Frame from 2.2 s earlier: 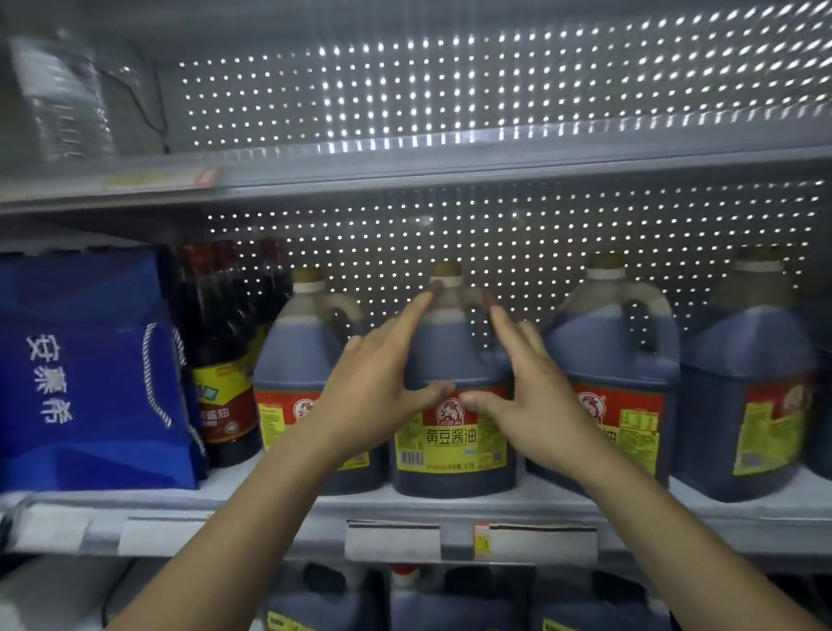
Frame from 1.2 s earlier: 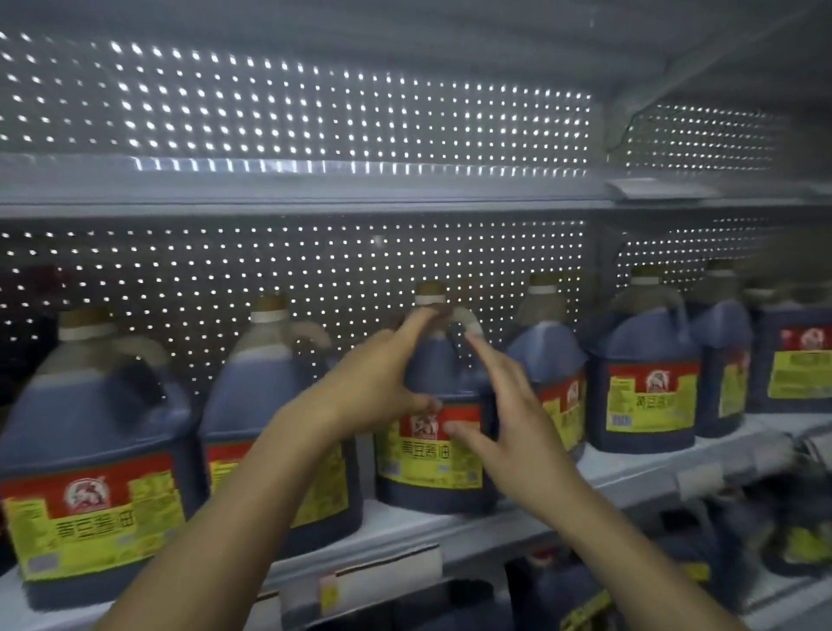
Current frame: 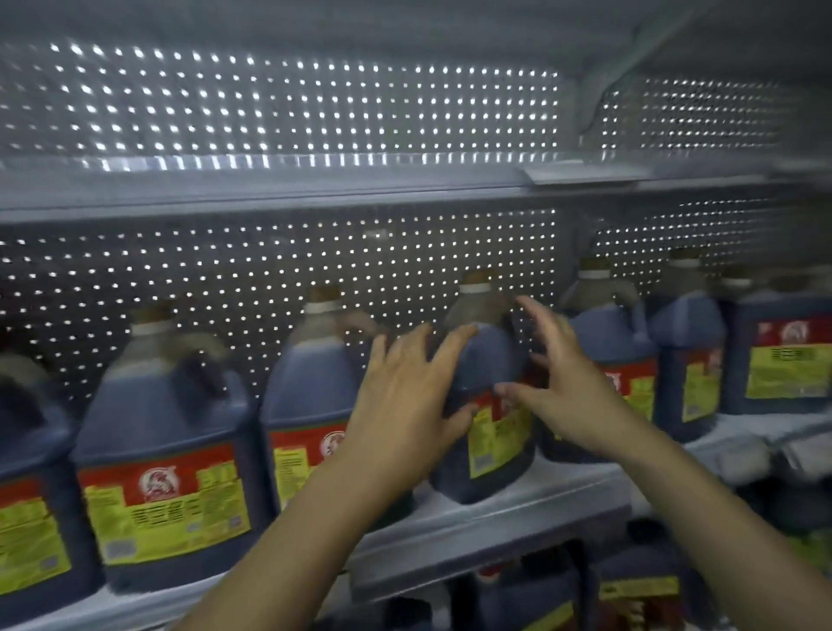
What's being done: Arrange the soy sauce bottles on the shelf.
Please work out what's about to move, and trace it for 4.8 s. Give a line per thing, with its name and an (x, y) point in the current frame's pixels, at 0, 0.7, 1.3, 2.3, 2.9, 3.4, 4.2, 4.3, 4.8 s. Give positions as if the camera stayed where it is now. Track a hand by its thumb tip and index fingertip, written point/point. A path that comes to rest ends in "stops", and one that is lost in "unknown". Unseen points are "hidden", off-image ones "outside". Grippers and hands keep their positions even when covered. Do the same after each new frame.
tapered soy sauce jug with gold cap: (598, 367) (598, 367) (598, 367) (575, 373) (560, 375) stops
left hand: (475, 402)/(469, 321) (457, 404)/(473, 311) (485, 374)/(485, 317) (601, 369)/(586, 298) (665, 355)/(668, 293) (702, 352)/(701, 278) (685, 365)/(673, 297) (701, 353)/(691, 297) (777, 315)/(776, 264)
right hand: (494, 387)/(507, 302) (478, 403)/(501, 306) (555, 384)/(557, 324) (600, 388)/(634, 294) (702, 342)/(713, 293) (702, 349)/(715, 278) (707, 351)/(713, 288) (727, 353)/(731, 291) (823, 323)/outside

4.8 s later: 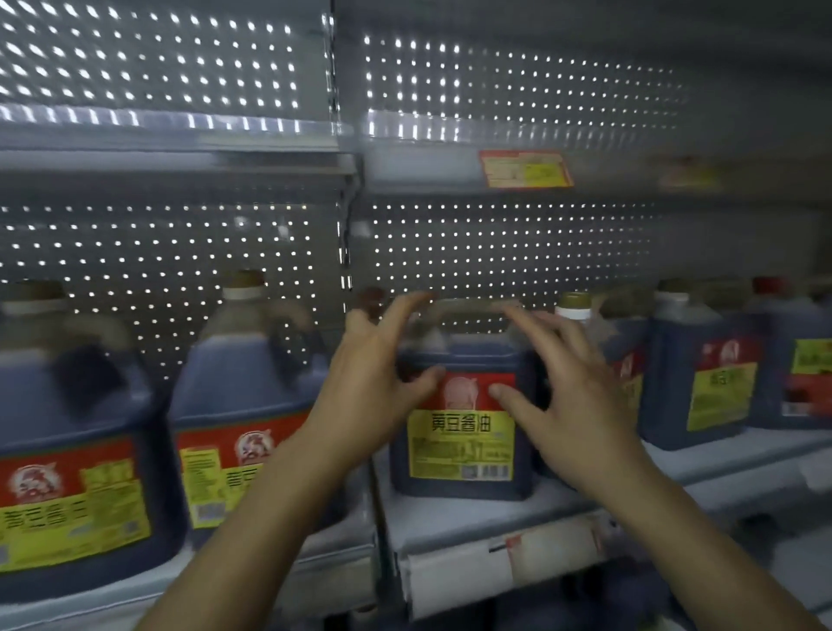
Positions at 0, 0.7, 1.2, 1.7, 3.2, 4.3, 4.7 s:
square soy sauce jug with gold cap: (460, 401) (439, 406) (431, 408) stops
square soy sauce jug with gold cap: (598, 371) (598, 371) (598, 371) (593, 390) (550, 393) stops
left hand: (440, 368)/(432, 295) (421, 382)/(410, 301) (441, 381)/(444, 316) (608, 366)/(594, 303) (717, 341)/(726, 277) (694, 344)/(713, 279) (751, 329)/(762, 281)
right hand: (490, 384)/(506, 297) (468, 392)/(488, 300) (549, 378)/(555, 324) (610, 364)/(622, 280) (730, 344)/(743, 277) (729, 350)/(749, 276) (749, 350)/(769, 280)

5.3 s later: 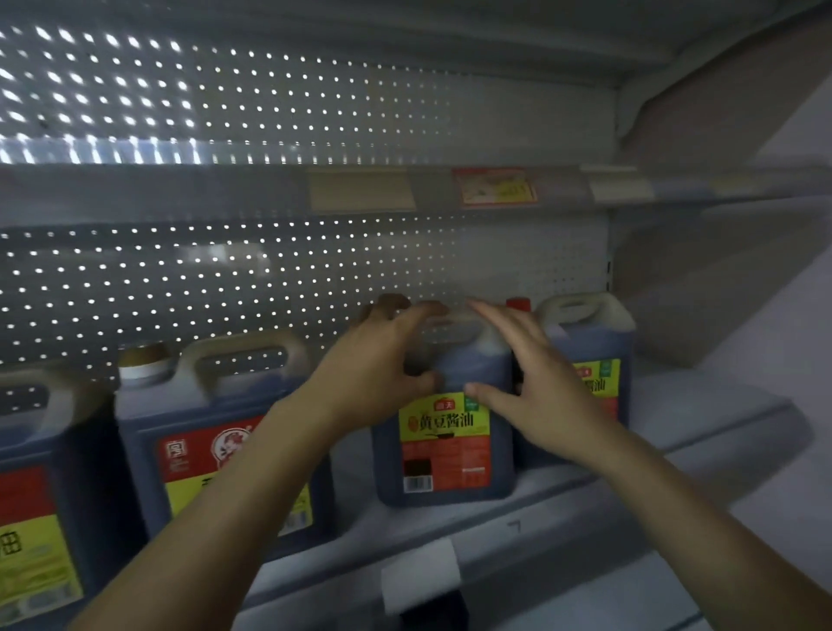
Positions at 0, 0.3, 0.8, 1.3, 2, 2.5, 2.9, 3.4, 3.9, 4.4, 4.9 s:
square soy sauce jug with red cap: (445, 410) (437, 411) (420, 420) (423, 418) (423, 418) (423, 418) (423, 418) (423, 418) hidden hidden hidden
square soy sauce jug with red cap: (578, 371) (578, 371) (578, 371) (571, 381) (549, 388) (558, 391) (577, 383) hidden hidden hidden hidden
left hand: (440, 377)/(445, 305) (438, 379)/(435, 307) (409, 387)/(412, 310) (579, 350)/(590, 284) (553, 364)/(554, 291) (541, 366)/(549, 290) (475, 363)/(482, 297) outside unknown
right hand: (467, 385)/(474, 298) (460, 381)/(466, 303) (439, 388)/(439, 312) (603, 349)/(612, 280) (566, 358)/(567, 292) (563, 361)/(561, 297) (560, 345)/(552, 299) outside/(25, 588) unknown

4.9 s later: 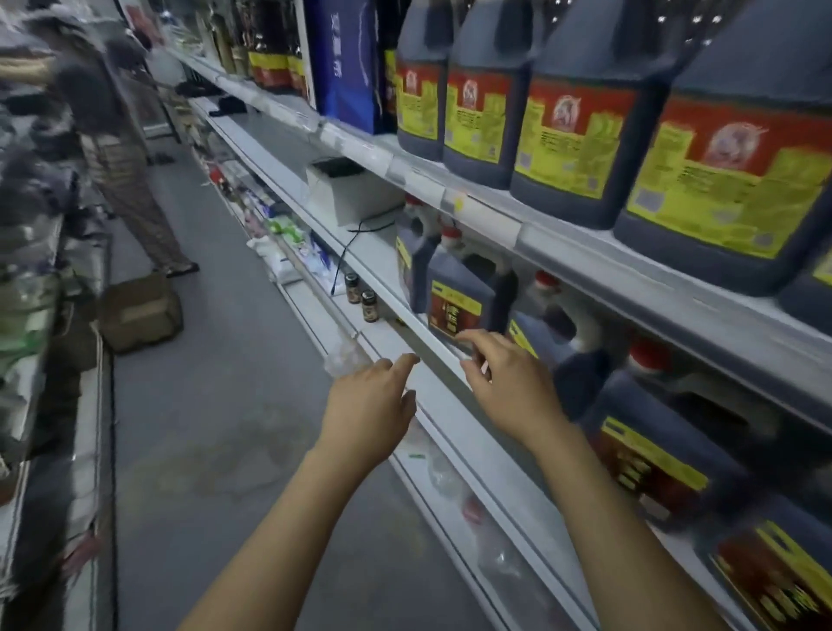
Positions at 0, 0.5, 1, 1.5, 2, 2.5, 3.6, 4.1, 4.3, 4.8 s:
left hand: (414, 383)/(416, 350) (382, 276)/(386, 254) (377, 240)/(391, 228) (390, 232)/(403, 203) (398, 236)/(418, 204) (396, 243)/(414, 218) (442, 272)/(471, 249) (439, 271)/(460, 247) (439, 272)/(462, 238) (438, 267)/(461, 250)
right hand: (467, 357)/(459, 337) (432, 273)/(430, 260) (396, 247)/(405, 235) (408, 244)/(422, 226) (410, 254)/(424, 225) (422, 258)/(441, 232) (467, 289)/(503, 273) (461, 289)/(493, 271) (463, 290)/(495, 273) (461, 286)/(497, 266)

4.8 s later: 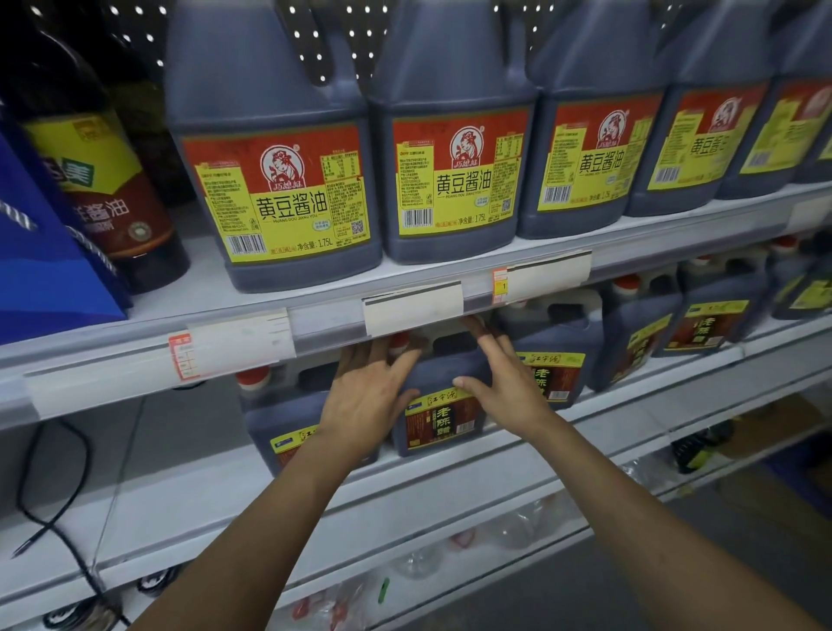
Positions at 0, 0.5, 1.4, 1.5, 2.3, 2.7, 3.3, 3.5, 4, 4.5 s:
dark vinegar jug with red cap: (438, 394) (436, 389) (421, 390) stops
dark vinegar jug with red cap: (549, 351) (549, 351) (541, 354) (541, 355) (541, 358) (537, 359) (525, 361) stops
dark vinegar jug with red cap: (634, 328) (634, 328) (634, 328) (634, 328) (634, 328) (634, 328) (634, 328) (631, 330) (619, 332) (613, 332)
left hand: (417, 384)/(412, 346) (414, 389)/(419, 343) (527, 349)/(507, 318) (527, 350)/(512, 326) (532, 355)/(535, 315) (530, 352)/(530, 319) (599, 337)/(601, 296) (636, 321)/(638, 280) (638, 322)/(627, 285) (624, 326)/(628, 286)
right hand: (456, 374)/(467, 323) (468, 368)/(467, 323) (579, 343)/(570, 305) (580, 342)/(567, 309) (576, 344)/(567, 303) (570, 337)/(571, 299) (666, 306)/(664, 281) (670, 303)/(668, 274) (659, 313)/(644, 281) (648, 316)/(638, 282)

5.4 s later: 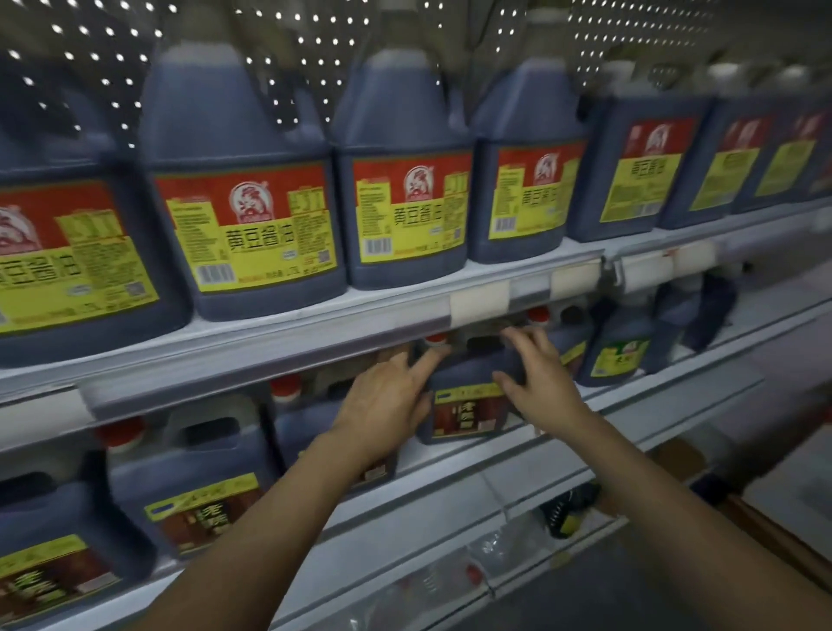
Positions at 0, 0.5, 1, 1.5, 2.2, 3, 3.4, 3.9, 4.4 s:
dark vinegar jug with red cap: (465, 388) (464, 386) (443, 393) (448, 398) (436, 394) stops
dark vinegar jug with red cap: (559, 345) (559, 345) (559, 345) (559, 345) (554, 360) (554, 362) (550, 366) (546, 365) (539, 360)
left hand: (430, 391)/(442, 340) (455, 382)/(457, 345) (436, 392)/(437, 348) (438, 384)/(423, 351) (560, 346)/(544, 328) (538, 357)/(531, 317) (528, 359)/(527, 317) (527, 359)/(529, 315) (608, 335)/(619, 293)
right hand: (495, 368)/(500, 333) (497, 369)/(488, 333) (478, 377)/(466, 340) (474, 378)/(470, 338) (570, 334)/(569, 294) (562, 351)/(565, 300) (556, 355)/(560, 303) (551, 358)/(553, 306) (640, 322)/(654, 313)

